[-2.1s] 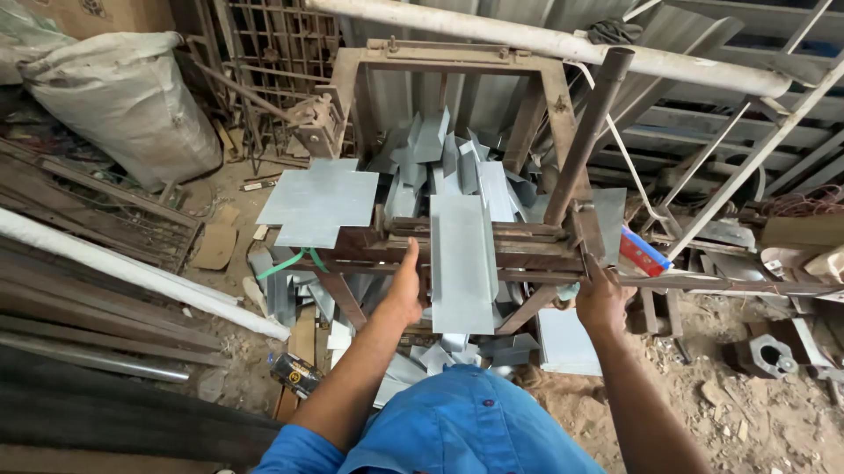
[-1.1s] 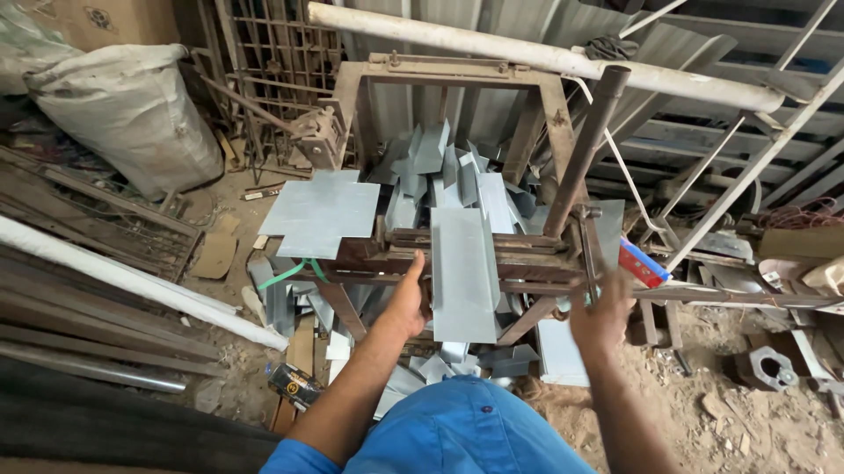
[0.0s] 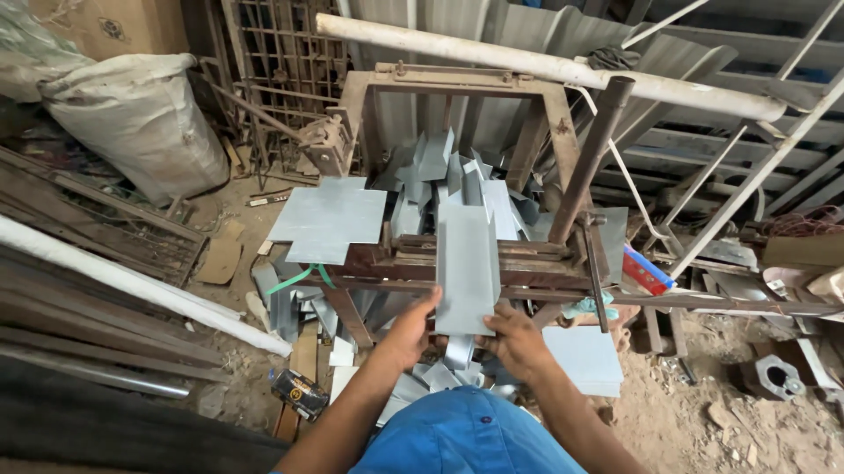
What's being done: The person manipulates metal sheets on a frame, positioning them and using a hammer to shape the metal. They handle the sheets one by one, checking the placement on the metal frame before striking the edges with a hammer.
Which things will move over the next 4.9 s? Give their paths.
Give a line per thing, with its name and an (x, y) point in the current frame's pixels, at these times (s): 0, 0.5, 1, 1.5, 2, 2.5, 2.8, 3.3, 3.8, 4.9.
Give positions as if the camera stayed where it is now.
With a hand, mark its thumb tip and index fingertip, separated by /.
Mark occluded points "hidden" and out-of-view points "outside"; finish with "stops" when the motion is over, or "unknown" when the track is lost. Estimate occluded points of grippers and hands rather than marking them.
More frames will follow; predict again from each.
bent galvanized sheet channel: (468, 270) (489, 231) (470, 167) (541, 213) stops
notched galvanized metal sheet: (328, 219) (328, 219) (328, 219) (328, 219) (333, 218) (441, 271) (481, 310) (496, 290) (480, 304) (483, 316)
left hand: (435, 286)/(451, 299) (406, 324)/(419, 323) (377, 343)/(390, 339) (291, 246)/(287, 235) (293, 223)/(290, 228) (386, 288)/(392, 284) (436, 320)/(443, 316) (407, 295)/(427, 301) (422, 322)/(436, 329) (420, 307)/(433, 314)
right hand: (486, 316)/(477, 305) (523, 240)/(517, 242) (482, 178)/(477, 153) (497, 306)/(497, 290) (510, 342)/(508, 328) (561, 291)/(508, 284) (527, 289)/(510, 290) (540, 303)/(536, 285) (536, 324)/(514, 313) (538, 306)/(516, 307)

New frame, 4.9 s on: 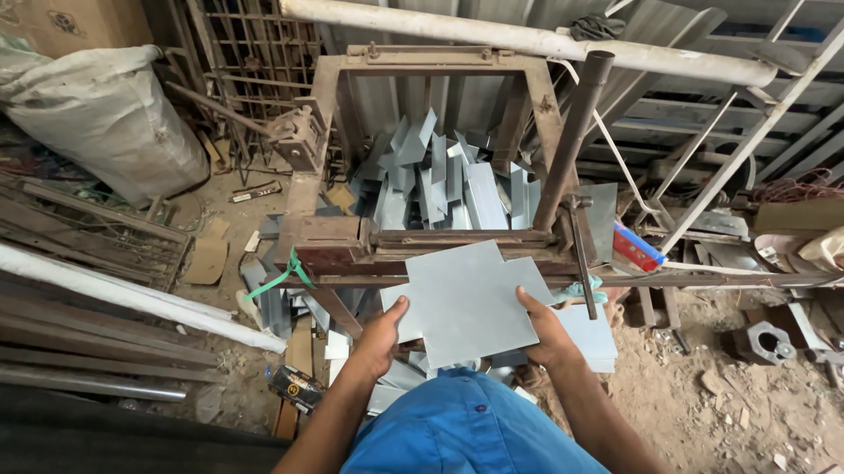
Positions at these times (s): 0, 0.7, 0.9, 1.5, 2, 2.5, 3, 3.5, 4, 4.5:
notched galvanized metal sheet: (467, 303) (467, 303) (469, 301) (468, 291) (462, 284) (460, 280) stops
left hand: (403, 299)/(417, 304) (403, 296)/(419, 303) (405, 295)/(419, 303) (408, 277)/(416, 278) (403, 261)/(412, 266) (404, 268)/(410, 271) (407, 265)/(410, 265) stops
right hand: (521, 289)/(499, 292) (515, 293)/(500, 295) (517, 289)/(503, 292) (516, 278)/(505, 279) (506, 280)/(498, 279) (515, 291)/(501, 297) (515, 272)/(509, 273) (512, 264)/(507, 265) stops

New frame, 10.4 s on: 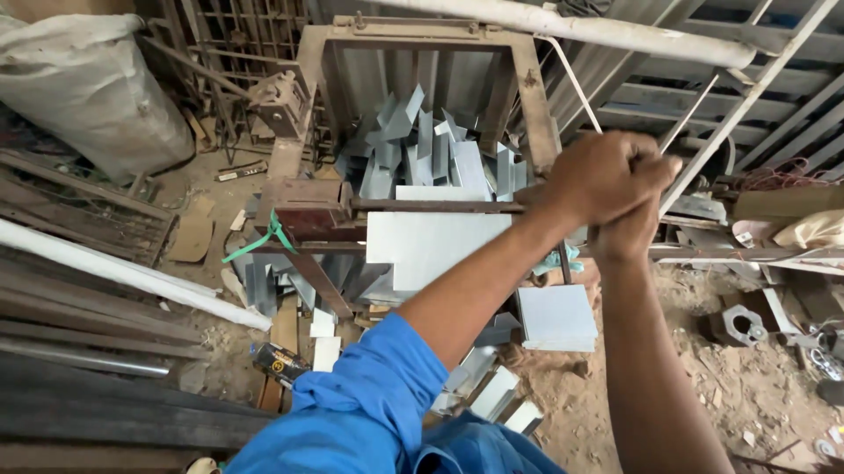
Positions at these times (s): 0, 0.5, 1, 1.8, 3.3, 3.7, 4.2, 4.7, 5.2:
notched galvanized metal sheet: (433, 240) (433, 240) (433, 240) (433, 240) (458, 202) (460, 221) (467, 224) (434, 215) (439, 216)
long steel pipe lever: (580, 200) (545, 230) (531, 280) (527, 287) (559, 105) stops
left hand: (674, 171)/(651, 182) (641, 287)/(624, 289) (575, 394)/(572, 388) (559, 395)/(561, 397) (488, 182)/(473, 158) (485, 212)/(476, 177) (452, 250)/(441, 235) (417, 313)/(405, 308) (432, 258)/(447, 261)
right hand: (656, 174)/(627, 153) (623, 297)/(604, 302) (542, 352)/(529, 348) (524, 376)/(524, 364) (511, 202)/(552, 173) (488, 237)/(495, 232) (498, 266)/(487, 249) (445, 269)/(430, 248) (435, 291)/(434, 268)

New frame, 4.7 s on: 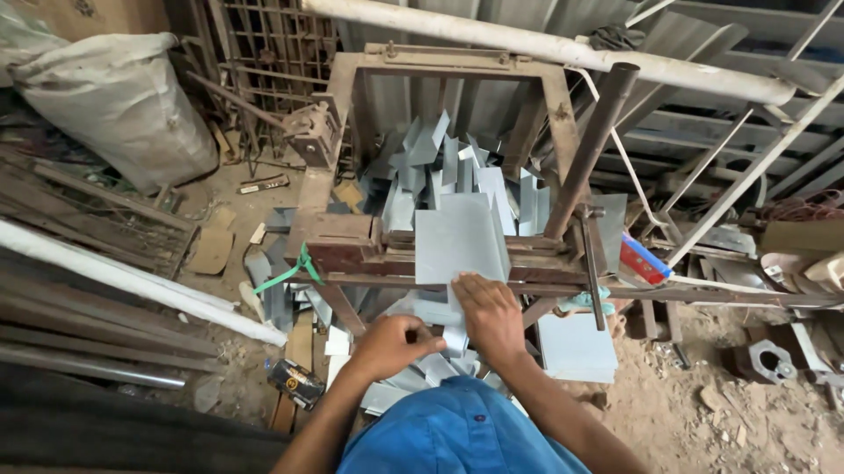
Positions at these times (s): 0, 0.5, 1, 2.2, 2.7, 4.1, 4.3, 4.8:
notched galvanized metal sheet: (460, 246) (465, 246) (457, 267) (479, 300) (482, 294) (472, 277) stops
left hand: (443, 348)/(429, 339) (458, 290)/(472, 292) (449, 310)/(459, 312) (425, 302)/(435, 304) (425, 288)/(434, 291) (419, 276)/(428, 280) (418, 273)/(422, 276) (420, 257)/(421, 258)
right hand: (473, 304)/(457, 282) (462, 326)/(462, 303) (513, 302)/(510, 293) (547, 307)/(519, 291) (553, 293)/(527, 283) (447, 298)/(471, 294) (444, 311)/(475, 297) (442, 297)/(464, 286)

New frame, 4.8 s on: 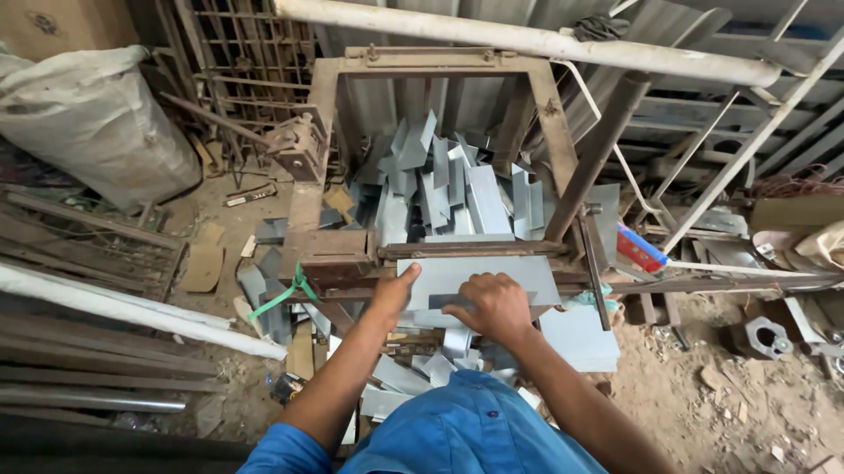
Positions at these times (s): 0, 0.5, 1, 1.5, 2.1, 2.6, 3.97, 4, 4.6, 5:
notched galvanized metal sheet: (472, 278) (471, 277) (472, 275) (472, 275) (471, 273) (471, 272) (470, 272) (471, 273) (484, 295) (484, 295)
long steel pipe lever: (596, 157) (596, 157) (596, 157) (596, 157) (596, 157) (596, 157) (596, 157) (596, 157) (658, 249) (682, 301)
left hand: (417, 266)/(418, 266) (415, 272)/(414, 277) (415, 270)/(416, 272) (417, 270)/(417, 269) (416, 268)/(417, 268) (417, 267)/(417, 267) (416, 265)/(416, 269) (416, 266)/(416, 270) (493, 231)/(479, 203) (757, 217)/(709, 212)
right hand: (443, 309)/(465, 296) (554, 289)/(563, 289) (533, 270)/(530, 273) (534, 265)/(528, 273) (534, 265)/(526, 269) (534, 265)/(527, 271) (533, 265)/(526, 273) (533, 265)/(526, 275) (717, 158)/(676, 143) (700, 193)/(686, 169)

